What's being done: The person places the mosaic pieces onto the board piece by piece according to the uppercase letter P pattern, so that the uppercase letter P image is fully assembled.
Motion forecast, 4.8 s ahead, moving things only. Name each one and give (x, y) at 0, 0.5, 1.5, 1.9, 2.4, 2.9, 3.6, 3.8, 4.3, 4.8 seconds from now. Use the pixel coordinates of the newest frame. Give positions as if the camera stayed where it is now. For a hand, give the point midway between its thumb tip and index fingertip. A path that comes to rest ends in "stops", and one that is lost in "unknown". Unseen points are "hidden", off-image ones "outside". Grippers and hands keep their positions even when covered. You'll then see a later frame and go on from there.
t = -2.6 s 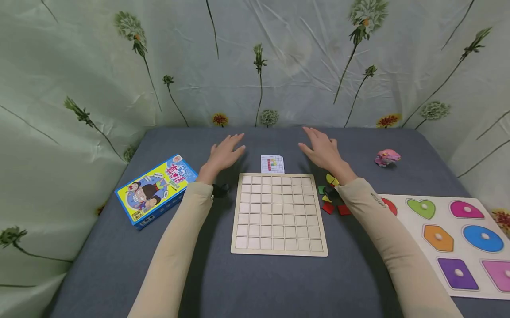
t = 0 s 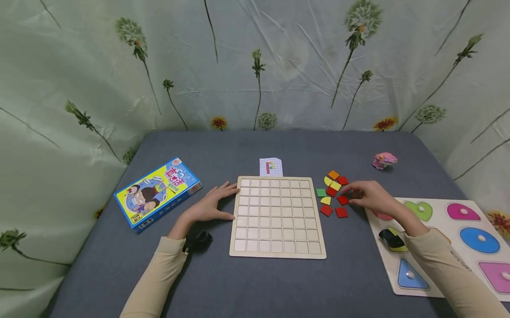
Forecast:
red square mosaic tile: (343, 201) (342, 201) (340, 198) (337, 196) (327, 193) (319, 191) (301, 187) (296, 187) (286, 188) (278, 191)
right hand: (346, 200) (343, 201) (341, 201) (338, 199) (327, 195) (318, 193) (300, 190) (295, 190) (283, 191) (276, 192)

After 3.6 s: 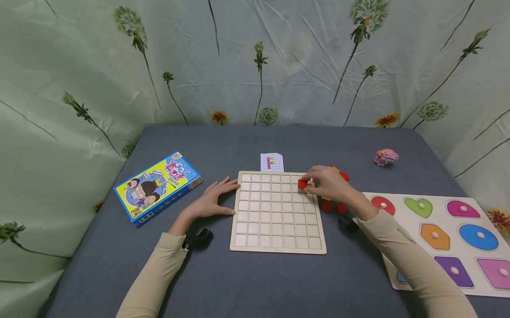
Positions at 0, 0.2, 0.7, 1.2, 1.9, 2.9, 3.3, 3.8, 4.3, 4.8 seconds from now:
red square mosaic tile: (303, 184) (298, 183) (287, 184) (279, 187) (271, 186) (266, 186) stops
right hand: (301, 187) (296, 187) (284, 187) (277, 188) (269, 187) (264, 188) (270, 184) (283, 182) (299, 185) (313, 192)

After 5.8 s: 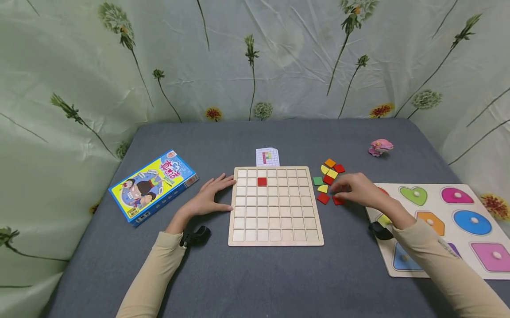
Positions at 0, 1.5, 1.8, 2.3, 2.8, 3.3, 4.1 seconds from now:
red square mosaic tile: (339, 201) (337, 198) (334, 195) (325, 191) (311, 189) (294, 188) (282, 186)
right hand: (333, 195) (337, 201) (335, 198) (326, 193) (308, 192) (293, 189) (280, 189)

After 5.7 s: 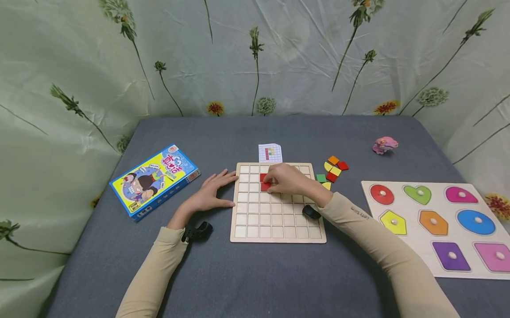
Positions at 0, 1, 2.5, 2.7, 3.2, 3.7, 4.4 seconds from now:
right hand: (263, 189) (270, 186) (316, 192) (318, 193) (325, 197) stops

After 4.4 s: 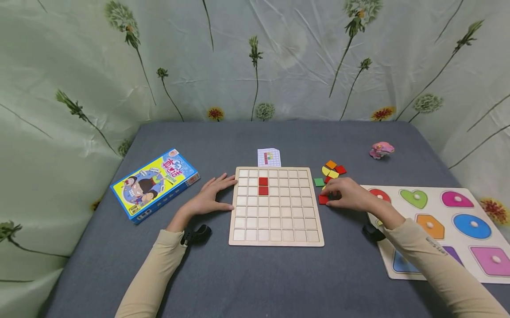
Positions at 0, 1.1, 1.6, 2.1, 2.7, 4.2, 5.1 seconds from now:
red square mosaic tile: (324, 200) (311, 196) (299, 195) (290, 195) (279, 198) (263, 200) (263, 200)
right hand: (323, 201) (309, 199) (298, 198) (289, 198) (277, 200) (261, 202) (272, 195)

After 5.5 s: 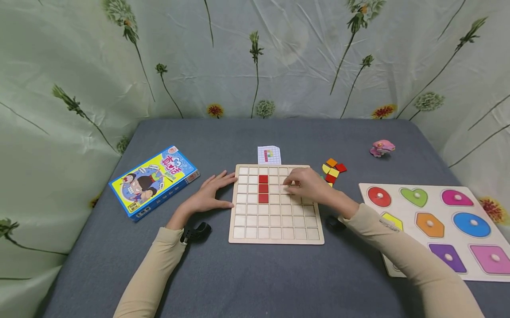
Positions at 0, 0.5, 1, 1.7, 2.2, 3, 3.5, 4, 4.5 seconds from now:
red square mosaic tile: (330, 178) hidden hidden (330, 179) (333, 180) (335, 181) (332, 182) (327, 185) (321, 187)
right hand: (283, 189) (297, 186) (311, 184) (327, 180) (331, 180) (334, 183) (331, 183) (324, 186) (318, 188)

